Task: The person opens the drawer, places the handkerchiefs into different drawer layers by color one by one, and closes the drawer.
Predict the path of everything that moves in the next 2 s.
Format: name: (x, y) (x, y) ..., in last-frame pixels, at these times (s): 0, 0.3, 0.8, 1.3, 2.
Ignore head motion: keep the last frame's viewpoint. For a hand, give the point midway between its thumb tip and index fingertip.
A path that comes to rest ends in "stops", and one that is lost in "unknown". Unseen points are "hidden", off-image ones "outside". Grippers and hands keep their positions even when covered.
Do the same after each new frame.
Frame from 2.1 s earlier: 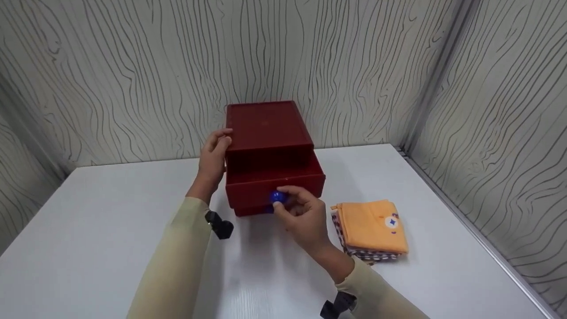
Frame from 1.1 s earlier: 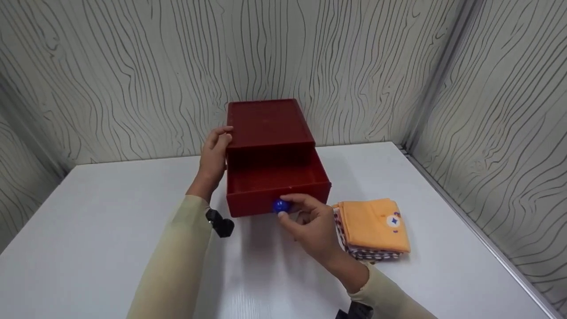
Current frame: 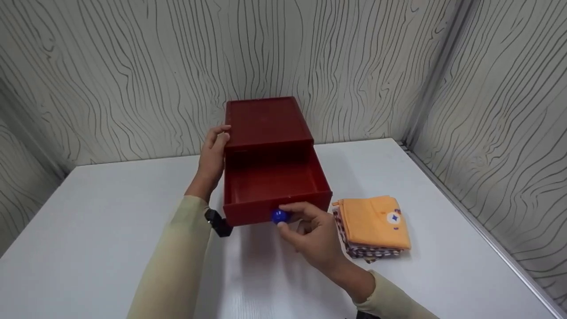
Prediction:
right hand: (286, 225) (285, 226) (292, 238) (317, 254) (347, 241)

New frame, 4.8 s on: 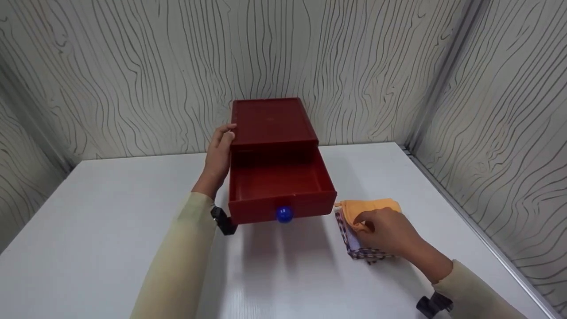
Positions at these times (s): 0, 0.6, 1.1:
folded orange handkerchief: (373, 211) (381, 211) (385, 194)
right hand: (364, 237) (381, 210) (390, 186)

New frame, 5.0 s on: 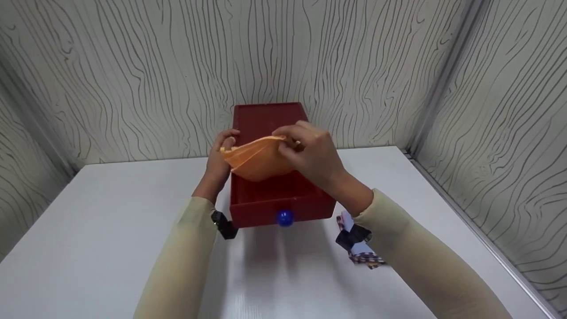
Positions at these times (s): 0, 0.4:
folded orange handkerchief: (260, 159) (271, 176)
right hand: (286, 148) (291, 168)

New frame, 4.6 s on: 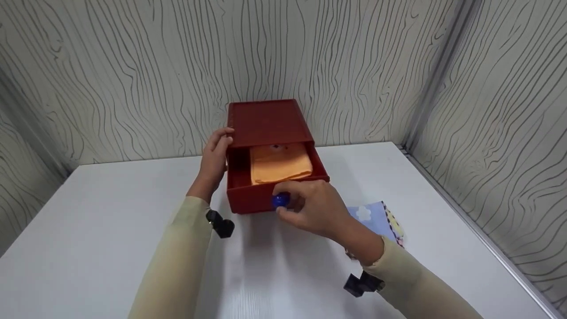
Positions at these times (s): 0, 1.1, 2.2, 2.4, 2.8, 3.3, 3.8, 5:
red drawer with blue knob: (276, 182) (271, 163) (270, 158) stops
right hand: (283, 211) (277, 177) (273, 170) (274, 170) (275, 183) (277, 193) (275, 195) (275, 210)

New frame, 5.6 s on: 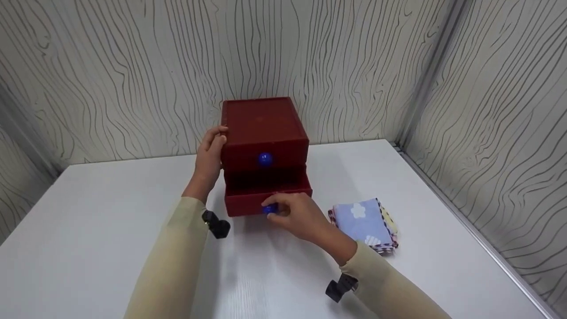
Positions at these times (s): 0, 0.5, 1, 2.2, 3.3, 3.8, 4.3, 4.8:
red drawer with blue knob: (268, 195) (267, 198) (268, 196) (274, 200) (277, 211) stops
right hand: (272, 219) (271, 224) (274, 220) (283, 228) (286, 247) (304, 263) (346, 255) (347, 250)

